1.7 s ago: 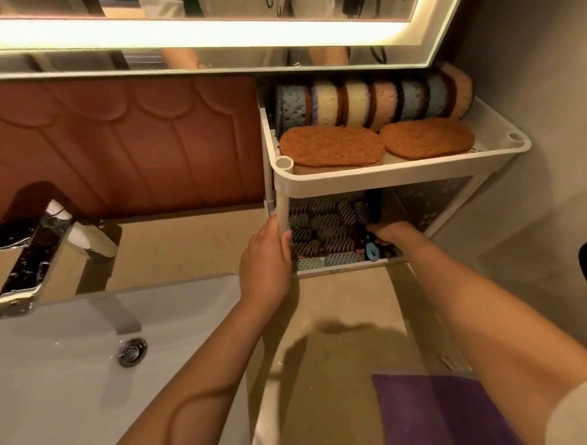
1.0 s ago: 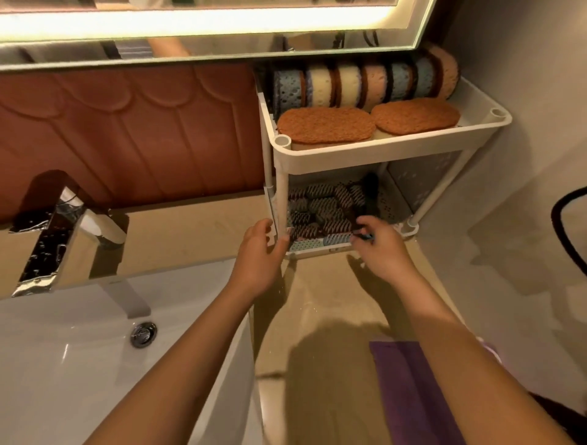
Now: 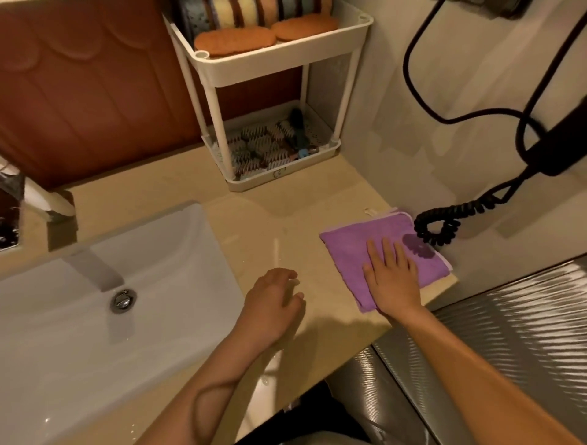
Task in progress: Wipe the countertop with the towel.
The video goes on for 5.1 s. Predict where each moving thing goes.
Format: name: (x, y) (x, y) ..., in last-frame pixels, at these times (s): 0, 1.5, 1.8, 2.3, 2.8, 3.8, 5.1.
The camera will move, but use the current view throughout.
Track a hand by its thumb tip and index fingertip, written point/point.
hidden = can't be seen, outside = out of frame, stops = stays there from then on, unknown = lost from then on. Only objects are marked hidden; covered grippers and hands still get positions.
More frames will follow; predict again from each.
purple towel: (385, 259) (281, 208) (266, 232) (284, 291) (321, 260) (346, 336) outside
left hand: (302, 288)/(298, 269) (263, 206)/(251, 185) (252, 227)/(238, 205) (270, 274)/(261, 245) (300, 249)/(282, 227) (309, 328)/(280, 302) outside
right hand: (367, 262)/(371, 240) (274, 201)/(275, 179) (263, 220)/(264, 196) (286, 273)/(291, 243) (310, 243)/(305, 218) (318, 324)/(307, 283) outside

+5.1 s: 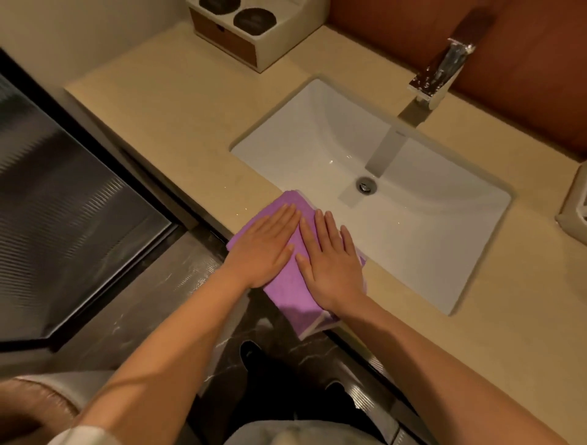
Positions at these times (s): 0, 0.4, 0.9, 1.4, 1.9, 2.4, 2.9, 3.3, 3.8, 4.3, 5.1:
purple towel: (295, 261) (237, 209) (220, 182) (214, 153) (215, 130) (201, 145) (161, 139) (133, 111) (180, 79) (213, 94) (219, 131)
left hand: (297, 242)/(298, 208) (241, 192)/(252, 165) (224, 155)/(239, 139) (219, 134)/(233, 117) (219, 105)/(242, 90) (196, 135)/(204, 121) (148, 133)/(156, 115) (124, 93)/(126, 76) (176, 62)/(182, 47) (214, 77)/(219, 58) (220, 123)/(222, 107)
right hand: (296, 250)/(305, 215) (236, 198)/(258, 173) (216, 164)/(242, 158) (212, 138)/(231, 115) (221, 118)/(240, 104) (201, 135)/(223, 117) (152, 129)/(176, 121) (130, 102)/(146, 95) (180, 66)/(194, 51) (213, 81)/(230, 66) (223, 122)/(237, 112)

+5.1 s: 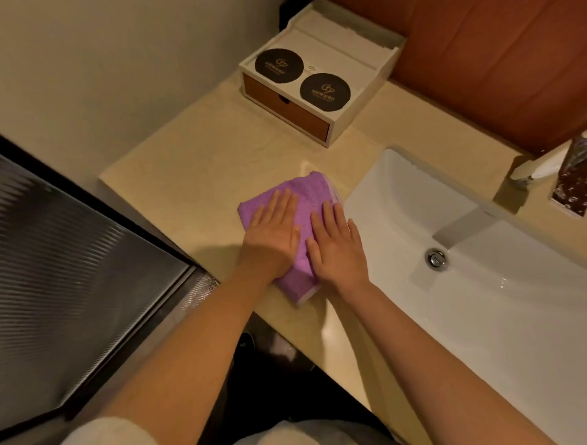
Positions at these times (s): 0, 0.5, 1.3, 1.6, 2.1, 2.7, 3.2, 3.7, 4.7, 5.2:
purple towel: (295, 234) (230, 234) (220, 141) (229, 138) (281, 173) (300, 210) (278, 230) (310, 213) (390, 141) (399, 138)
left hand: (297, 226)/(291, 197) (221, 223)/(208, 201) (213, 131)/(209, 105) (227, 125)/(224, 102) (292, 159)/(295, 134) (309, 198)/(319, 174) (285, 220)/(290, 195) (324, 201)/(327, 175) (397, 130)/(382, 109) (397, 128)/(400, 99)
right hand: (310, 235)/(313, 206) (235, 234)/(233, 203) (222, 132)/(232, 115) (231, 127)/(245, 112) (295, 171)/(308, 153) (336, 204)/(333, 204) (307, 217)/(339, 197) (346, 203)/(363, 182) (412, 110)/(407, 101) (413, 124)/(424, 109)

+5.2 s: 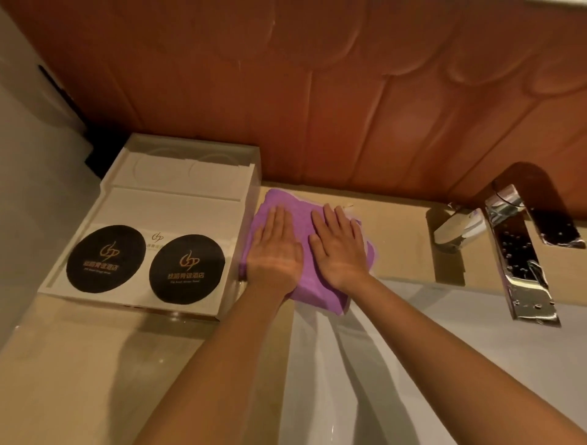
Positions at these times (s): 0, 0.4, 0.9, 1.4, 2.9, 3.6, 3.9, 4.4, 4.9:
purple towel: (306, 250) (309, 230) (353, 241) (385, 263) (522, 274) (522, 258) (544, 262) (570, 286) outside
left hand: (298, 239)/(285, 205) (305, 208)/(289, 184) (352, 217)/(348, 188) (391, 249)/(391, 216) (517, 258)/(501, 226) (520, 249)/(488, 228) (545, 244)/(531, 213) (582, 268)/(578, 237) outside
right hand: (313, 232)/(315, 206) (308, 212)/(307, 188) (366, 224)/(365, 199) (411, 261)/(405, 236) (518, 252)/(516, 227) (536, 240)/(513, 220) (570, 242)/(548, 228) outside outside

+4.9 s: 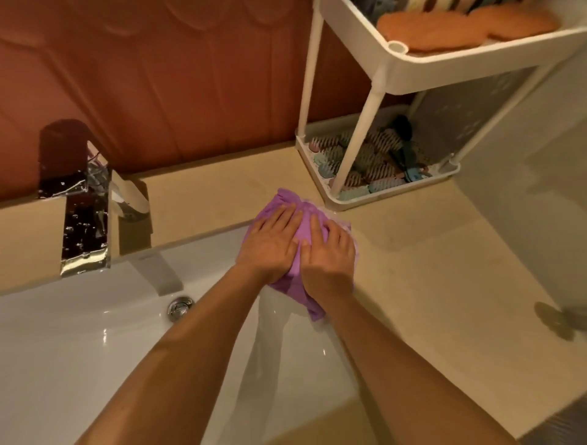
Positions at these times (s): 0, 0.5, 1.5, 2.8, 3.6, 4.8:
purple towel: (299, 251) (348, 275) (443, 251) (340, 266) (455, 360) (426, 303)
left hand: (298, 233)/(299, 204) (363, 254)/(362, 223) (366, 176)/(344, 158) (320, 201)/(312, 192) (399, 336)/(391, 300) (406, 281)/(397, 243)
right hand: (307, 242)/(315, 227) (373, 265)/(378, 248) (412, 233)/(428, 205) (293, 287)/(294, 257) (403, 377)/(403, 309) (423, 274)/(424, 244)

